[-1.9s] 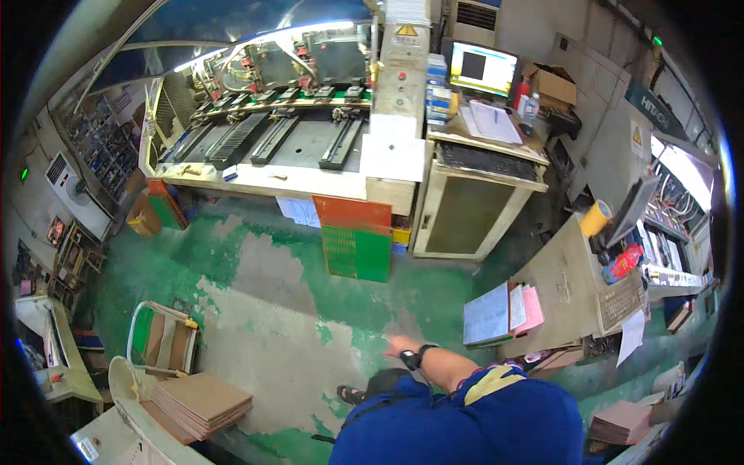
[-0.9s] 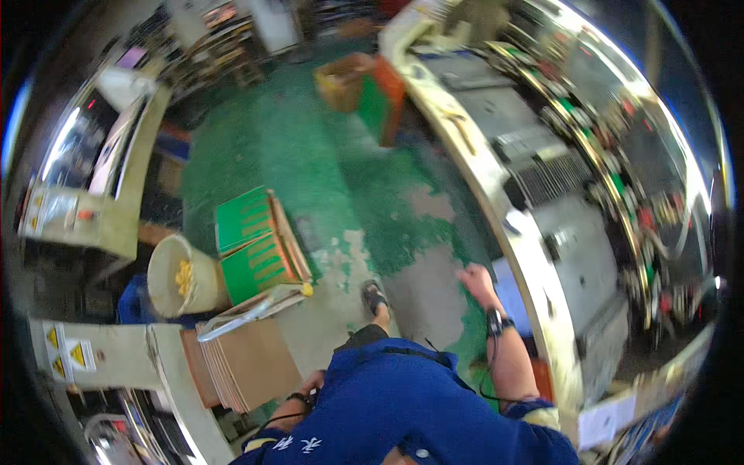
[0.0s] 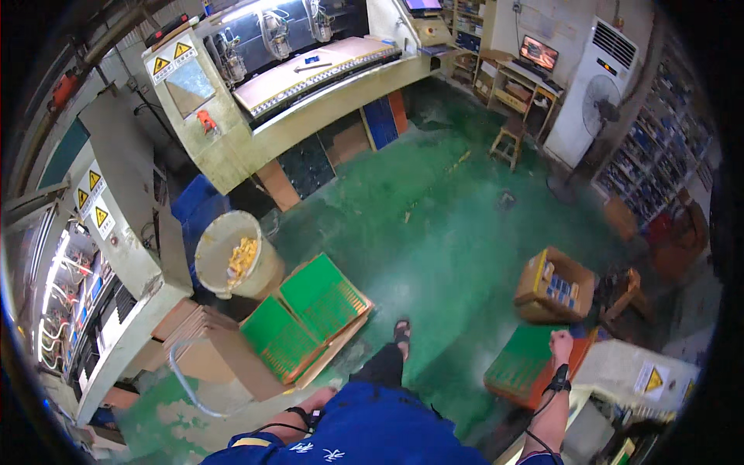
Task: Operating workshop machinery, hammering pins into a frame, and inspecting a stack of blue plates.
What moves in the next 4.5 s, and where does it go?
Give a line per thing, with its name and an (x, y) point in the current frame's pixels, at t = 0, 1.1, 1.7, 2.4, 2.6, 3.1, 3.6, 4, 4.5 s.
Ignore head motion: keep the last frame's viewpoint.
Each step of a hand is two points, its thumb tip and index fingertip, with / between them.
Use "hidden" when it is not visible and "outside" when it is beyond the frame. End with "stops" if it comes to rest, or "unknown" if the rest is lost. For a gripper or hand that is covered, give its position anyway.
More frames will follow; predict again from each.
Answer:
left hand: (342, 403)/(340, 400) (368, 230)/(368, 229) (360, 129)/(357, 131) (322, 75)/(322, 77) (317, 63)/(316, 64) (316, 70)/(317, 70) (325, 68)/(325, 70) (314, 58)/(314, 58) (286, 101)/(286, 100)
right hand: (550, 336)/(551, 339) (484, 137)/(486, 141) (433, 127)/(436, 130) (341, 71)/(341, 72) (326, 78)/(324, 74) (325, 77)/(322, 75) (329, 77)/(328, 77) (323, 79)/(323, 79) (317, 74)/(319, 76)

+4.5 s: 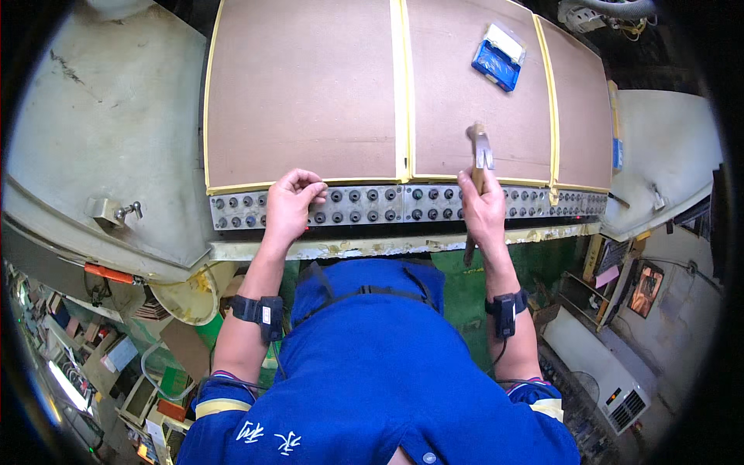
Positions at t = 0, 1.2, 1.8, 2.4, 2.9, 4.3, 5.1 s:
claw hammer with wooden handle: (478, 180) (425, 227) (406, 195) (402, 191) (396, 189) (400, 183) (484, 182)
left hand: (320, 183)/(322, 180) (374, 152)/(373, 151) (381, 152)/(381, 150) (380, 153)/(379, 150) (369, 155)/(360, 155) (365, 152)/(359, 149) (480, 79)/(480, 75)
right hand: (456, 178)/(457, 182) (417, 231)/(419, 222) (408, 195)/(410, 172) (407, 193)/(409, 168) (403, 190)/(404, 165) (401, 187)/(403, 163) (473, 190)/(470, 168)

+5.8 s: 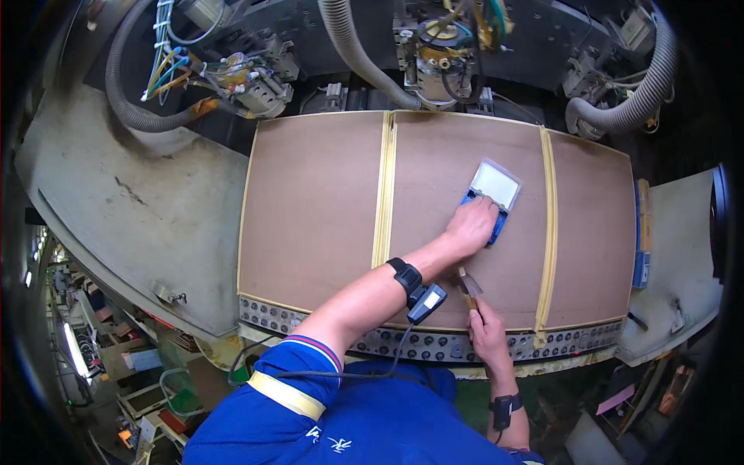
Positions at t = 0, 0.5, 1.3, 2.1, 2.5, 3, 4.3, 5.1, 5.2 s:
claw hammer with wooden handle: (473, 305) (433, 294) (425, 258) (412, 179) (390, 138) (388, 133) (383, 138) (392, 134) (409, 156)
left hand: (486, 220)/(487, 215) (356, 185)/(360, 182) (365, 132)/(366, 131) (374, 121)/(375, 120) (375, 121)/(375, 120) (373, 134)/(373, 127) (373, 155)/(378, 140) stops
right hand: (473, 313)/(475, 298) (426, 303)/(434, 282) (414, 263)/(420, 253) (406, 192)/(412, 183) (387, 140)/(392, 127) (385, 137)/(390, 123) (383, 137)/(387, 121) (392, 142)/(397, 127) (410, 161)/(414, 147)

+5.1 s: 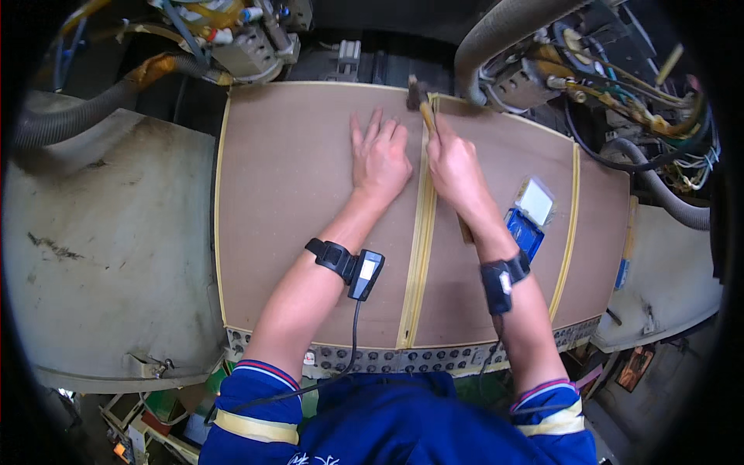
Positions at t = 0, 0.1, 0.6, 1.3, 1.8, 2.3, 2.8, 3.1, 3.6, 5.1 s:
claw hammer with wooden handle: (432, 130) (457, 165) (523, 347) (547, 339) (536, 361) (538, 352) (535, 339) (540, 339) (538, 341) (537, 333)
left hand: (396, 146)/(402, 131) (393, 145)/(398, 132) (504, 229)/(505, 222) (512, 269)/(512, 268) (525, 307)/(524, 304) (527, 308)/(527, 307) (526, 307)/(527, 305) (523, 307)/(522, 306) (520, 306)/(515, 306) (519, 305)/(515, 304)
right hand: (436, 142)/(438, 121) (461, 173)/(462, 153) (524, 350)/(524, 332) (546, 342)/(547, 326) (531, 367)/(535, 351) (536, 355)/(540, 338) (536, 345)/(540, 328) (539, 346)/(545, 329) (540, 346)/(546, 328) (534, 341)/(539, 323)

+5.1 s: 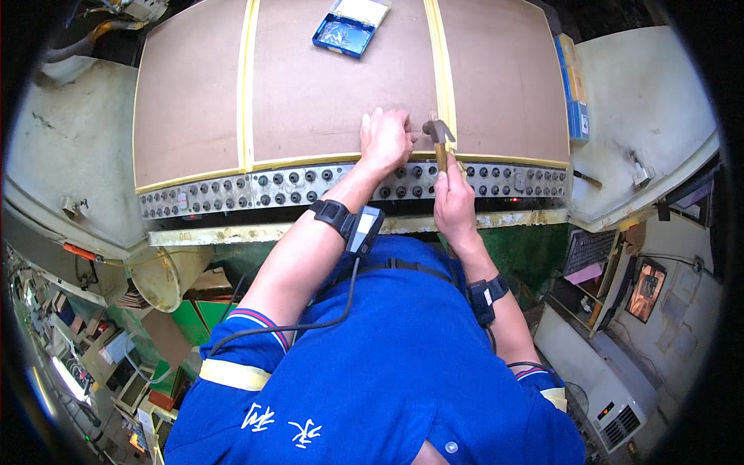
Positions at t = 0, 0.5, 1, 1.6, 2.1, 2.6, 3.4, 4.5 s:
claw hammer with wooden handle: (443, 166) (453, 169) (455, 132) (451, 115) (457, 73) (453, 50) outside outside
small blue pin box with clear lid: (351, 24) (352, 27) (315, 46) (306, 52) stops
left hand: (411, 137)/(403, 134) (352, 51)/(353, 49) (311, 64)/(310, 63) (384, 22)/(385, 24) outside outside outside (410, 4)/outside
right hand: (440, 174)/(444, 154) (455, 178)/(454, 159) (458, 137)/(453, 123) (447, 120)/(446, 103) (452, 78)/(453, 69) (448, 51)/(448, 39) outside outside

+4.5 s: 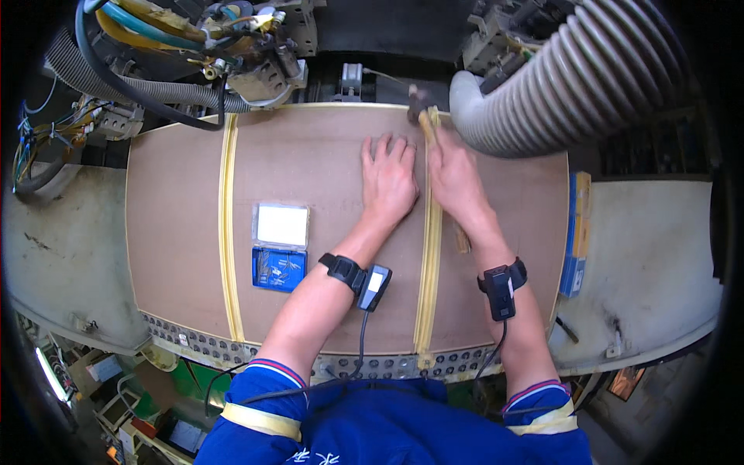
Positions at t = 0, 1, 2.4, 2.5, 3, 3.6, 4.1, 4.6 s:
claw hammer with wooden handle: (432, 144) (461, 225) (506, 375) (516, 371) (531, 374) (536, 361) (542, 342) (543, 341)
left hand: (409, 165)/(412, 144) (359, 243)/(359, 238) (308, 236)/(304, 226) (373, 255)/(373, 245) (532, 306)/(530, 300) (534, 311)/(533, 307) stops
right hand: (433, 148)/(434, 126) (460, 227)/(455, 201) (504, 381)/(506, 362) (511, 377)/(515, 358) (525, 378)/(531, 360) (533, 364)/(535, 350) (541, 348)/(548, 331) (541, 346)/(548, 330)

